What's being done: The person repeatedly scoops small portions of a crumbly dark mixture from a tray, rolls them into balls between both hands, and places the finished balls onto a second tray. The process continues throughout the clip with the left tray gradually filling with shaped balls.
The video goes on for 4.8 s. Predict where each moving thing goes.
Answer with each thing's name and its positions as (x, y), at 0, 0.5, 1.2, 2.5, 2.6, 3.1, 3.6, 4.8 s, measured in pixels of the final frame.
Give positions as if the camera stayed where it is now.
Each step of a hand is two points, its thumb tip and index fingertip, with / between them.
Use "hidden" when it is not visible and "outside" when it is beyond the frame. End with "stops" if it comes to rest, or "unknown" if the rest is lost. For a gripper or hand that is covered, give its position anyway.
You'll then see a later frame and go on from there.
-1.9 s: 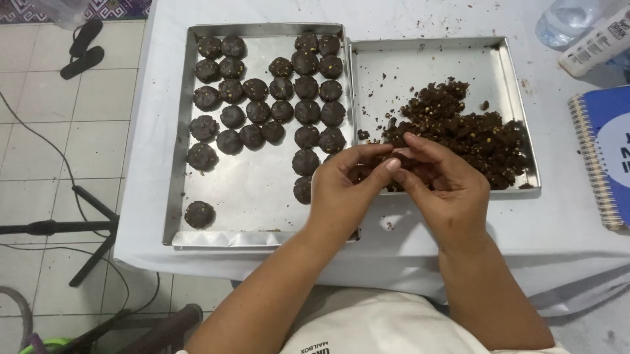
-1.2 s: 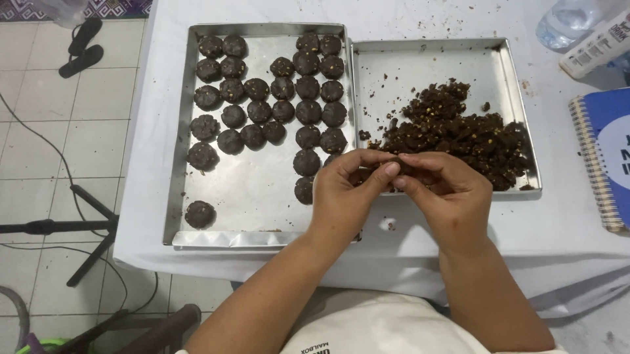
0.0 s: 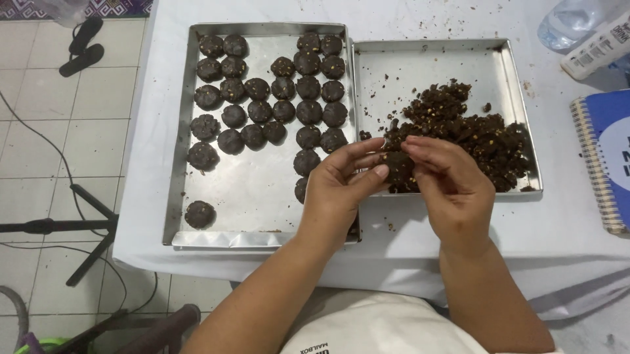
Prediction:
dark chocolate dough ball: (398, 165) (394, 165) (395, 163) (395, 166) (397, 164) (397, 166) (389, 160) (276, 38)
left hand: (388, 170)/(380, 144) (397, 172)/(391, 157) (396, 167)/(393, 158) (385, 158)/(385, 151) (385, 158)/(385, 151) (386, 165)/(387, 151) (384, 167)/(377, 151) (271, 39)/(260, 33)
right hand: (414, 163)/(411, 151) (397, 168)/(404, 160) (400, 170)/(409, 155) (408, 172)/(418, 143) (405, 173)/(414, 143) (398, 185)/(412, 142) (415, 181)/(416, 138) (413, 174)/(420, 136)

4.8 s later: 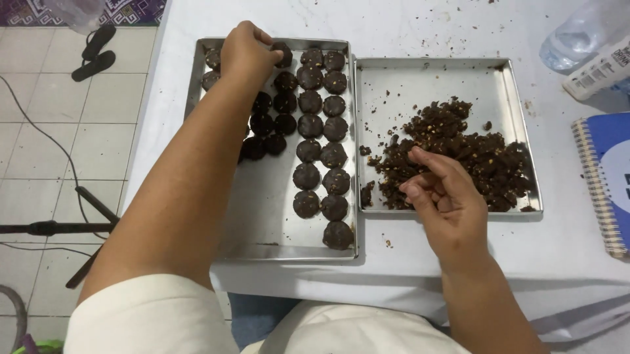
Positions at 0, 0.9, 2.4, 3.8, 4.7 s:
dark chocolate dough ball: (285, 82) (285, 82) (416, 169) (411, 169) (418, 169)
left hand: (277, 53)/(266, 46) (282, 63)/(275, 69) (418, 173)/(418, 166) (416, 168)/(411, 159) (418, 170)/(422, 163)
right hand: (412, 190)/(419, 153) (407, 191)/(412, 156) (420, 180)/(433, 159) (408, 180)/(424, 160) (425, 174)/(433, 163)

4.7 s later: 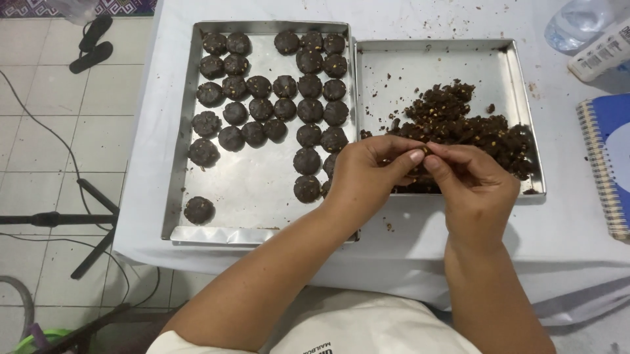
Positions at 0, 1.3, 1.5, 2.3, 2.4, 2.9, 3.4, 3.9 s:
dark chocolate dough ball: (421, 153) (266, 184) (289, 212) (303, 219) stops
dark chocolate dough ball: (199, 209) (199, 209) (199, 209) (199, 209) (199, 209) (199, 221) (361, 169) (408, 168)
left hand: (421, 155)/(425, 147) (274, 189)/(266, 171) (304, 220)/(298, 203) (209, 203)/(210, 186) (190, 209)/(192, 198) (210, 224)/(197, 215) (363, 170)/(363, 155) (407, 171)/(405, 160)
right hand: (429, 159)/(437, 148) (429, 160)/(433, 141) (428, 161)/(431, 142) (424, 165)/(428, 145) (423, 165)/(427, 145) (422, 168)/(427, 148) (405, 183)/(406, 149) (414, 172)/(418, 159)

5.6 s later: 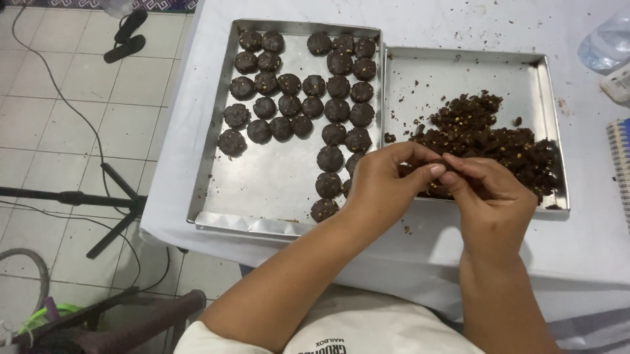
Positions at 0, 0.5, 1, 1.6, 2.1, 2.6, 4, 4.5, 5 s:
dark chocolate dough ball: (440, 166) (459, 152) (445, 159) (390, 143) (296, 205) stops
dark chocolate dough ball: (281, 129) (281, 129) (281, 129) (281, 129) (281, 129) (281, 129) (437, 166) (443, 164) (446, 162)
left hand: (440, 168)/(441, 166) (441, 150)/(438, 122) (446, 162)/(443, 161) (389, 148)/(389, 135) (299, 202)/(298, 203) (301, 189)/(296, 184) (436, 175)/(436, 158) (446, 169)/(444, 162) (452, 169)/(447, 159)
right hand: (442, 173)/(453, 159) (459, 162)/(475, 140) (446, 169)/(460, 147) (468, 161)/(476, 135) (453, 166)/(462, 142) (450, 168)/(458, 146) (440, 178)/(453, 154) (442, 172)/(455, 158) (442, 172)/(459, 150)

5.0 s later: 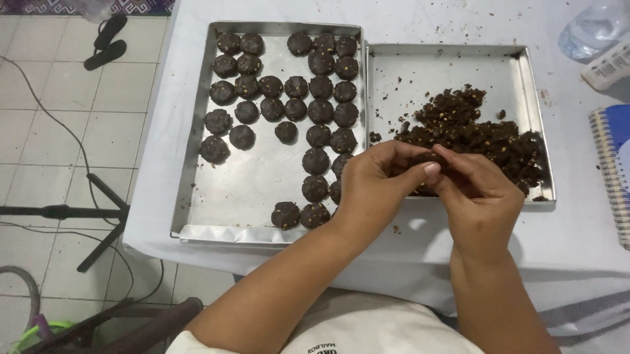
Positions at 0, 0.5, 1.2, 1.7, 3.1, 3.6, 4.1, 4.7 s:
dark chocolate dough ball: (429, 160) (430, 161) (425, 160) (426, 160) (330, 157) (281, 180) (289, 188) (289, 185)
left hand: (435, 168)/(430, 158) (429, 166)/(426, 158) (425, 164)/(425, 148) (422, 162)/(417, 153) (333, 167)/(326, 146) (280, 171)/(281, 174) (290, 179)/(287, 179) (236, 138)/(235, 124)
right hand: (426, 171)/(441, 148) (433, 170)/(445, 151) (425, 172)/(439, 151) (432, 170)/(441, 142) (442, 164)/(444, 146) (438, 166)/(440, 146) (435, 167)/(437, 146) (432, 168)/(434, 148)

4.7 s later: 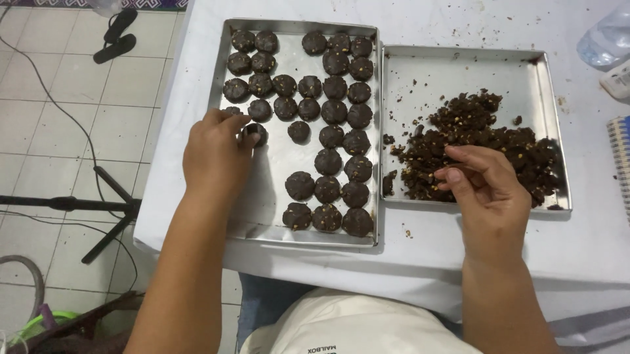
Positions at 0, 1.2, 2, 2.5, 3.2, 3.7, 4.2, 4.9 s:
dark chocolate dough ball: (255, 135) (438, 174) (442, 172) (442, 173) (438, 173) (433, 166) (427, 174) (300, 152)
left hand: (250, 135)/(249, 121) (439, 179)/(439, 173) (441, 172)/(435, 166) (431, 186)/(435, 157) (428, 185)/(435, 152) (420, 169)/(419, 140) (430, 183)/(426, 164) (301, 150)/(300, 140)
right hand: (449, 172)/(452, 152) (440, 180)/(451, 166) (435, 182)/(452, 156) (443, 175)/(452, 162) (444, 174)/(451, 169) (447, 179)/(462, 144) (433, 185)/(441, 163) (451, 171)/(453, 151)

